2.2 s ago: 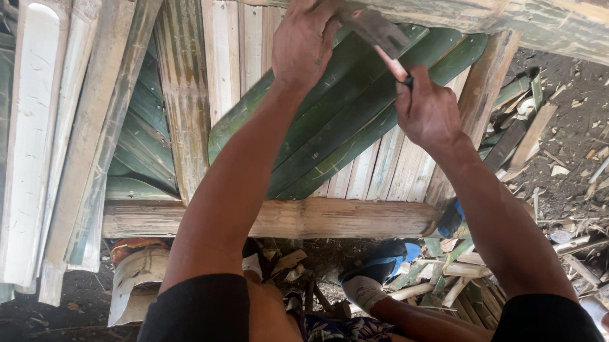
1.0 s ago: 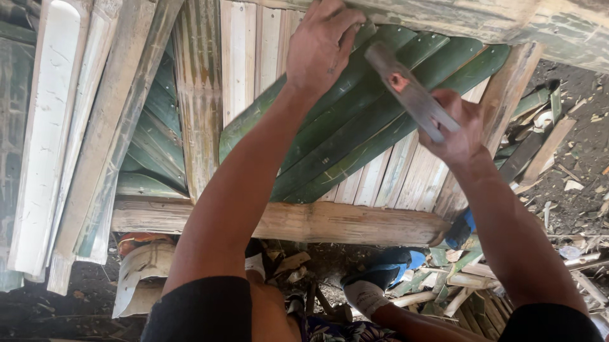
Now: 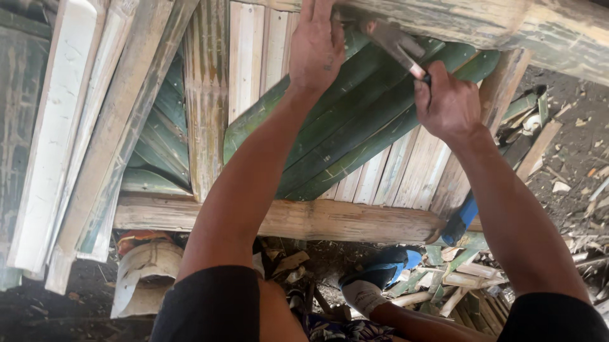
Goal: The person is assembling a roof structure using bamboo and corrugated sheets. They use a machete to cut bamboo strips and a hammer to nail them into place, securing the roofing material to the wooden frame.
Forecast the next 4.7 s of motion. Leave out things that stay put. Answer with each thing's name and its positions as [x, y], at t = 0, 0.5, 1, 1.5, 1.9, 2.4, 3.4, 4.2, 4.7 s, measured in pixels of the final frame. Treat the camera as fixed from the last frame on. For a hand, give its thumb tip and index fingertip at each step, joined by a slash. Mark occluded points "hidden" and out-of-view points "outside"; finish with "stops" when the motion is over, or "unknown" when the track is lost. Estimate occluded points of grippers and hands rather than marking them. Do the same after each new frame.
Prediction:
claw hammer: [407, 60] [407, 65] [349, 166] [259, 171] [273, 179] stops
left hand: [336, 23]/outside [337, 24]/outside [238, 167]/[210, 140] [224, 157]/[181, 129] outside outside outside outside outside
right hand: [422, 86]/[430, 81] [421, 92]/[429, 88] [351, 199]/[348, 195] [265, 202]/[275, 194] [278, 214]/[287, 206] [271, 212]/[280, 205] [279, 211]/[287, 204] [269, 209]/[278, 205] [272, 212]/[282, 208]

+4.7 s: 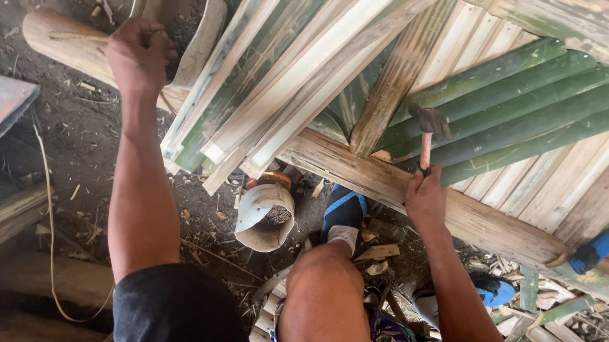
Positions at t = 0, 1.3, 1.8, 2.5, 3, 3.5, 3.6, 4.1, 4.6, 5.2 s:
claw hammer: [426, 145] [446, 146] [445, 147] [450, 173] [457, 167] [448, 144] [476, 156] [503, 175] [512, 180] [515, 185]
narrow green-backed bamboo strip: [322, 87] [322, 87] [322, 87] [322, 87] [322, 87] [322, 87] [322, 87] [322, 87] [322, 87] [349, 76]
wide pale bamboo slat: [284, 78] [284, 78] [284, 78] [284, 78] [284, 78] [284, 78] [284, 78] [282, 74] [265, 56] [267, 48]
left hand: [158, 31]/[161, 24] [406, 114]/[408, 107] [407, 114]/[407, 107] [392, 137]/[420, 101] [391, 135]/[422, 94] [389, 131]/[416, 81] [378, 113]/[395, 80] [267, 81]/[272, 78] [254, 70]/[253, 49] [311, 108]/[316, 97]
right hand: [417, 171]/[424, 172] [415, 172]/[419, 170] [413, 171]/[410, 174] [409, 189]/[413, 183] [411, 186]/[412, 178] [420, 169]/[427, 168] [442, 175]/[448, 176] [465, 185]/[470, 185] [469, 186]/[476, 185] [471, 191]/[477, 191]

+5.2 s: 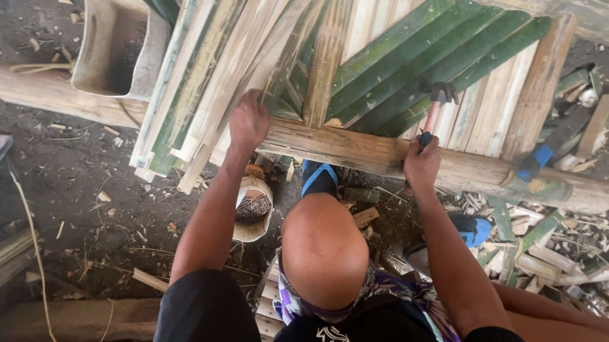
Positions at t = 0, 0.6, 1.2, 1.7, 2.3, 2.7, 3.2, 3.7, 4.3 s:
claw hammer: [433, 114] [469, 121] [475, 120] stops
machete with blue handle: [563, 135] [563, 135] [581, 141] outside outside [552, 169] [542, 136] [535, 165] [530, 166]
narrow green-backed bamboo strip: [281, 66] [362, 55] [479, 94] [498, 98] [495, 109] [494, 120] [499, 168] [506, 165] [508, 148]
left hand: [258, 103]/[260, 92] [339, 74]/[338, 53] [425, 102]/[434, 87] [484, 106]/[489, 111] [478, 111]/[485, 119] [469, 141]/[479, 124] [521, 168]/[495, 163] [532, 168]/[500, 157] [511, 148]/[493, 131]
right hand: [415, 139]/[421, 138] [455, 150]/[468, 143] [568, 156]/[573, 160] outside [570, 220]/[586, 222] [514, 207]/[521, 211] [513, 201]/[528, 196] [527, 194]/[528, 192] [516, 188]/[530, 183]

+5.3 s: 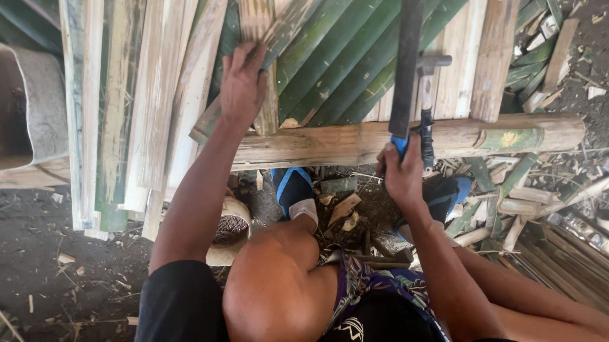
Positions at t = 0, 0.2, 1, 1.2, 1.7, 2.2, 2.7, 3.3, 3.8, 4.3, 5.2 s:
machete with blue handle: [406, 76] [361, 80] [301, 114] [290, 102] [280, 81] [300, 127] [491, 155] outside outside [525, 122] [527, 111]
narrow green-backed bamboo strip: [266, 52] [263, 55] [265, 58] [266, 54] [264, 53] [276, 49] [326, 69] [505, 126] [512, 134] [484, 158] [480, 137]
left hand: [260, 76]/[263, 44] [260, 75]/[263, 44] [256, 80]/[266, 43] [257, 73]/[271, 42] [251, 75]/[272, 39] [260, 50]/[276, 32] [334, 49]/[341, 35] [454, 156]/[456, 141] [459, 179]/[454, 166] [462, 184]/[458, 168] [465, 144]/[458, 142]
right hand: [391, 144]/[394, 141] [361, 146]/[367, 145] [309, 172]/[316, 150] [299, 169]/[307, 146] [285, 148]/[296, 128] [314, 192]/[321, 176] [457, 203]/[458, 203] [538, 220]/[536, 222] [559, 191]/[565, 185] [494, 172]/[508, 171] [497, 165]/[510, 163]

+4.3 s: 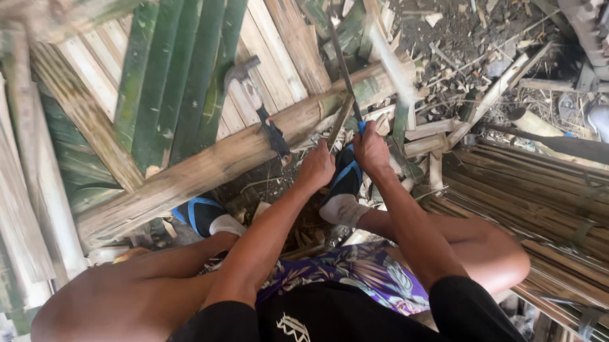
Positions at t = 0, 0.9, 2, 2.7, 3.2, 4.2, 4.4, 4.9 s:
claw hammer: [257, 105] [257, 105] [257, 105] [257, 105] [257, 105] [257, 105] [278, 110] [275, 121]
machete with blue handle: [345, 76] [338, 68] [348, 65] [341, 77] [350, 63] [363, 50] stops
narrow green-backed bamboo strip: [339, 122] [321, 103] [316, 105] [104, 48] [120, 45] [122, 73] stops
left hand: [333, 153]/[324, 140] [310, 119]/[305, 119] [303, 114]/[303, 109] [109, 85]/[135, 62] [137, 76]/[117, 58] [152, 168]/[134, 156] [182, 191]/[167, 183] [213, 227]/[197, 221]
right hand: [354, 129]/[367, 122] [351, 122]/[360, 116] [353, 120]/[363, 115] [341, 123]/[350, 95] [341, 118]/[355, 89] [288, 147]/[292, 113] [285, 154]/[293, 119] [279, 157]/[291, 131]

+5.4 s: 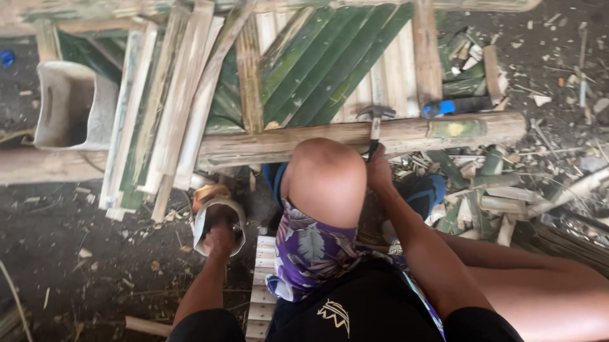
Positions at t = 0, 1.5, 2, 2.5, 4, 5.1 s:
claw hammer: [375, 131] [316, 103] [332, 55] [337, 20] [331, 26] [329, 23]
narrow green-backed bamboo strip: [285, 38] [285, 38] [285, 38] [268, 54] [261, 53] [262, 61]
right hand: [356, 159]/[379, 148] [320, 127]/[320, 128] [325, 89]/[328, 88] [331, 48]/[340, 49] [342, 42]/[347, 37] [344, 39]/[349, 32]

